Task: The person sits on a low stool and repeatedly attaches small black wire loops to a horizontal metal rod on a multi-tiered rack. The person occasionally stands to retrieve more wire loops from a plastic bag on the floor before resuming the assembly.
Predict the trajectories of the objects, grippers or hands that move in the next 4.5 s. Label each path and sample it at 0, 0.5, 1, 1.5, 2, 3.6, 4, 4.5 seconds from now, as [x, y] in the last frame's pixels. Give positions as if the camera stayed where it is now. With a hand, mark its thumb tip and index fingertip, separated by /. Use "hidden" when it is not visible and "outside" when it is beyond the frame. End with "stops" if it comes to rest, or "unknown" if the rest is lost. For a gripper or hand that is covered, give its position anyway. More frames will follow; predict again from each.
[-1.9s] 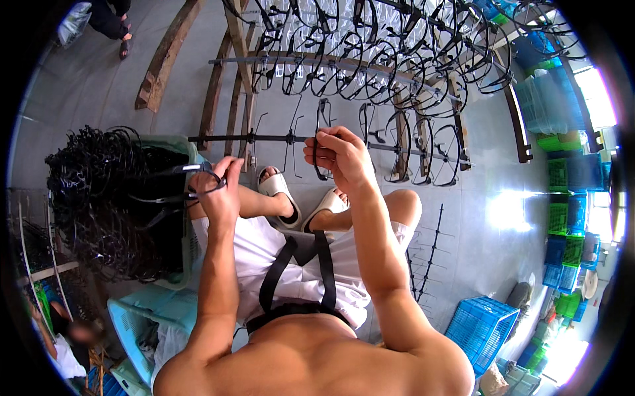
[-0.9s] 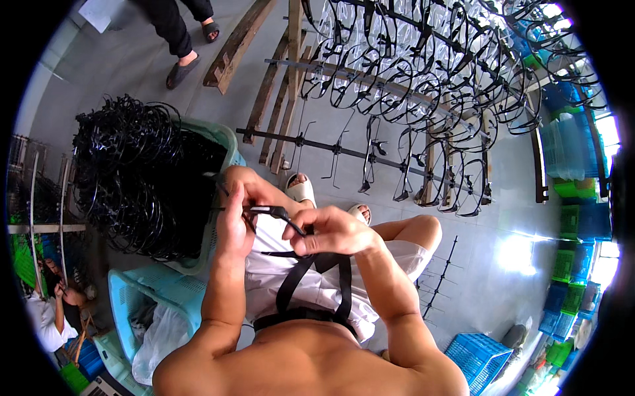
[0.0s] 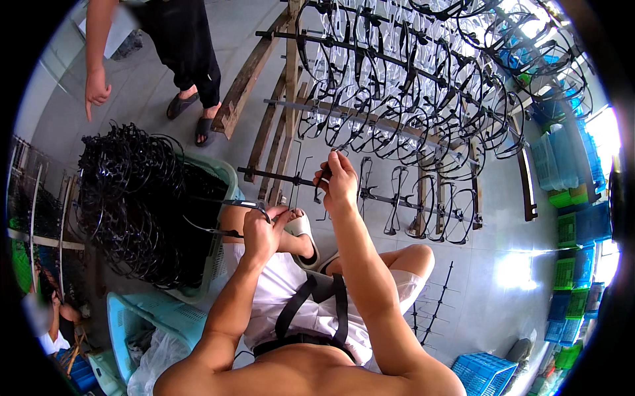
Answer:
black plastic glasses frame: [323, 178] [327, 181] [331, 191] [322, 198] [322, 188] hidden hidden hidden
black plastic glasses frame: [243, 210] [245, 209] [261, 208] [248, 197] [246, 199] [374, 196] [316, 137] [293, 178]
left hand: [288, 215]/[284, 209] [290, 213]/[286, 208] [297, 206]/[292, 208] [294, 193]/[291, 193] [292, 195]/[287, 204] [281, 196]/[274, 183] [276, 196]/[276, 186] [290, 216]/[288, 212]
right hand: [334, 153]/[329, 153] [338, 156]/[332, 154] [342, 168]/[338, 162] [334, 169]/[328, 174] [334, 162]/[329, 166] [392, 213]/[376, 199] [331, 141]/[316, 140] [295, 165]/[292, 166]

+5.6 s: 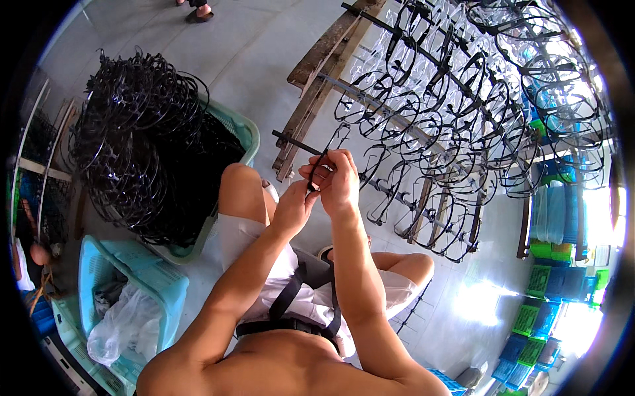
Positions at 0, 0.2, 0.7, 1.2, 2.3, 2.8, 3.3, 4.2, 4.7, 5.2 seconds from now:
bunch of black glasses frames: hidden hidden hidden hidden hidden hidden hidden [136, 185] [161, 176] [252, 224]
left hand: [317, 192]/[310, 184] [318, 190]/[309, 176] [323, 197]/[312, 174] [320, 196]/[312, 183] [324, 195]/[318, 182] [320, 194]/[317, 190] [302, 201]/[295, 185] [142, 189]/[124, 163] [148, 182]/[142, 161] [214, 204]/[248, 187]
right hand: [333, 152]/[328, 155] [332, 152]/[327, 155] [336, 156]/[332, 158] [335, 154]/[331, 159] [334, 158]/[331, 160] [331, 156]/[328, 160] [328, 170]/[327, 165] [145, 171]/[131, 178] [176, 159]/[172, 159] [262, 216]/[244, 212]

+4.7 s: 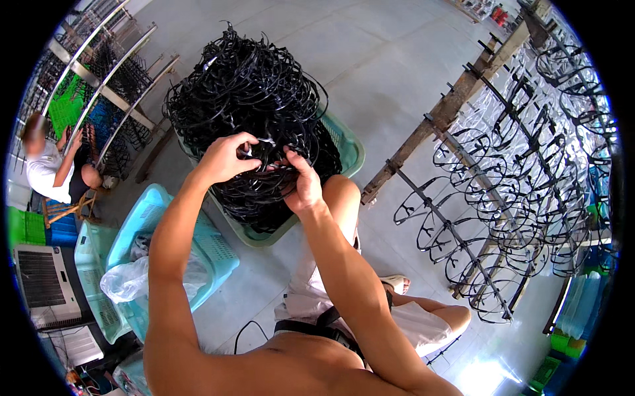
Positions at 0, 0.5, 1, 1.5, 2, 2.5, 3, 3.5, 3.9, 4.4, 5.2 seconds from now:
bunch of black glasses frames: [270, 163] [360, 236] [436, 298] [439, 293] [436, 288] [450, 278] [449, 279] [458, 308] [457, 311] [447, 305] [448, 283]
black plastic glasses frame: hidden hidden [486, 306] [507, 306] [511, 300] [506, 310] [509, 310] [522, 316] stops
black plastic glasses frame: hidden hidden hidden hidden hidden hidden hidden [478, 316] [487, 335] [509, 304] [504, 300]
left hand: [254, 164]/[253, 143] [340, 208]/[364, 203] [450, 279]/[451, 279] [465, 290]/[472, 274] [460, 286]/[459, 279] [470, 278]/[470, 273] [468, 283]/[469, 275] [470, 309]/[470, 308] [458, 327]/[457, 331] [474, 301]/[480, 288] [473, 283]/[472, 278]
right hand: [293, 154]/[287, 152] [374, 232]/[354, 223] [470, 322]/[465, 316] [517, 313]/[512, 309] [519, 307]/[512, 302] [497, 323]/[502, 315] [500, 328]/[509, 323] [465, 321]/[463, 313] [472, 347]/[469, 339] [516, 305]/[514, 300] [497, 312]/[501, 301]

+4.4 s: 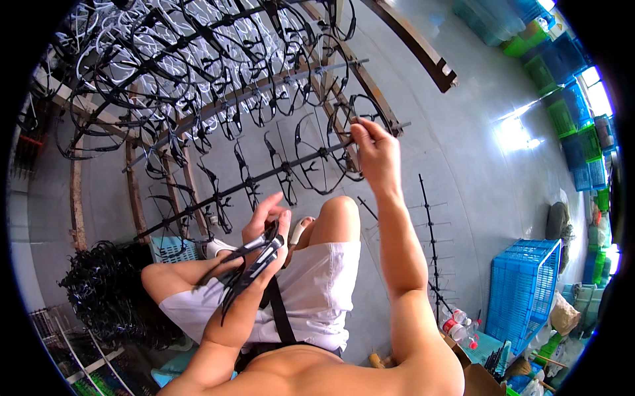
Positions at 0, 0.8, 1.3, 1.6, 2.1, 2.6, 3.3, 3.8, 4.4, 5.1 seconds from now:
bunch of black glasses frames: [248, 265] [232, 247] [227, 253] [237, 263] [236, 260] [237, 259] [235, 256] [229, 250] [226, 249] [221, 261]
black plastic glasses frame: hidden hidden hidden [243, 226] [311, 136] [301, 147] [293, 152] [303, 153] stops
left hand: [287, 213]/[277, 194] [267, 201]/[262, 197] [265, 210]/[261, 204] [244, 229]/[262, 210] [269, 212]/[267, 205] [271, 213]/[270, 210] [269, 211]/[268, 207] [265, 206]/[263, 200] [264, 203]/[263, 198] [248, 216]/[259, 207]
right hand: [357, 128]/[355, 124] [355, 161]/[349, 145] [346, 183]/[355, 160] [276, 240]/[269, 234] [318, 152]/[315, 144] [310, 141]/[303, 142] [310, 142]/[300, 143] [318, 174]/[312, 163] [321, 186]/[320, 171] [300, 223]/[306, 204]

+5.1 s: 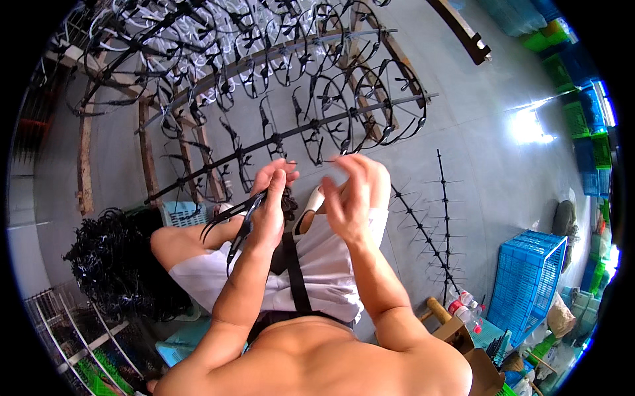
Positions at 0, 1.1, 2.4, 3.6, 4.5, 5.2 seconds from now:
bunch of black glasses frames: [241, 220] [220, 228] [217, 220] [183, 246] [193, 243] [193, 240]
black plastic glasses frame: hidden [302, 127] [286, 133] stops
black plastic glasses frame: hidden hidden hidden [254, 148] [242, 137] [241, 138]
left hand: [274, 170]/[285, 163] [257, 192]/[250, 177] [256, 176]/[252, 169] [215, 207]/[205, 193] [228, 199]/[227, 198] [225, 198]/[224, 195]
right hand: [330, 180]/[338, 160] [314, 117]/[308, 118] [302, 158]/[305, 146] [307, 161]/[295, 156] [266, 137]/[267, 138] [265, 134]/[264, 138]

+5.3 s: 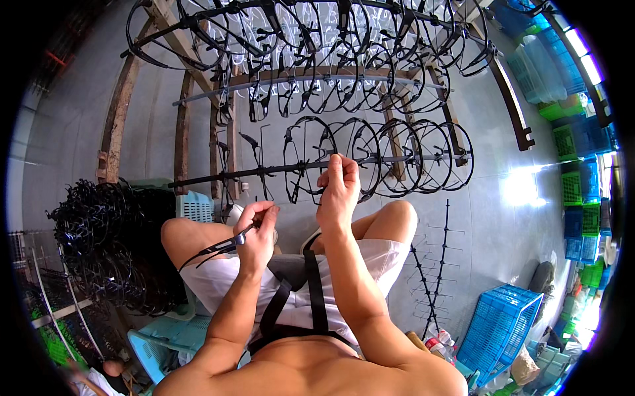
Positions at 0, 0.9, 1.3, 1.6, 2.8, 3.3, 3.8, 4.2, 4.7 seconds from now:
bunch of black glasses frames: [226, 245] [225, 244] [223, 235] [216, 242] [275, 165] hidden hidden hidden hidden
left hand: [274, 208]/[272, 205] [273, 207]/[271, 203] [274, 199]/[272, 194] [244, 209]/[256, 202] [231, 211]/[229, 205] [238, 201]/[237, 195] [135, 278]/[112, 272] [117, 275]/[111, 276] [104, 297]/[93, 292]
right hand: [337, 158]/[331, 160] [335, 171]/[328, 170] [315, 205]/[324, 185] [314, 228]/[328, 206] [287, 171]/[277, 171] [282, 195]/[284, 181] [196, 269]/[190, 257] [126, 256]/[131, 262] [120, 254]/[119, 253]

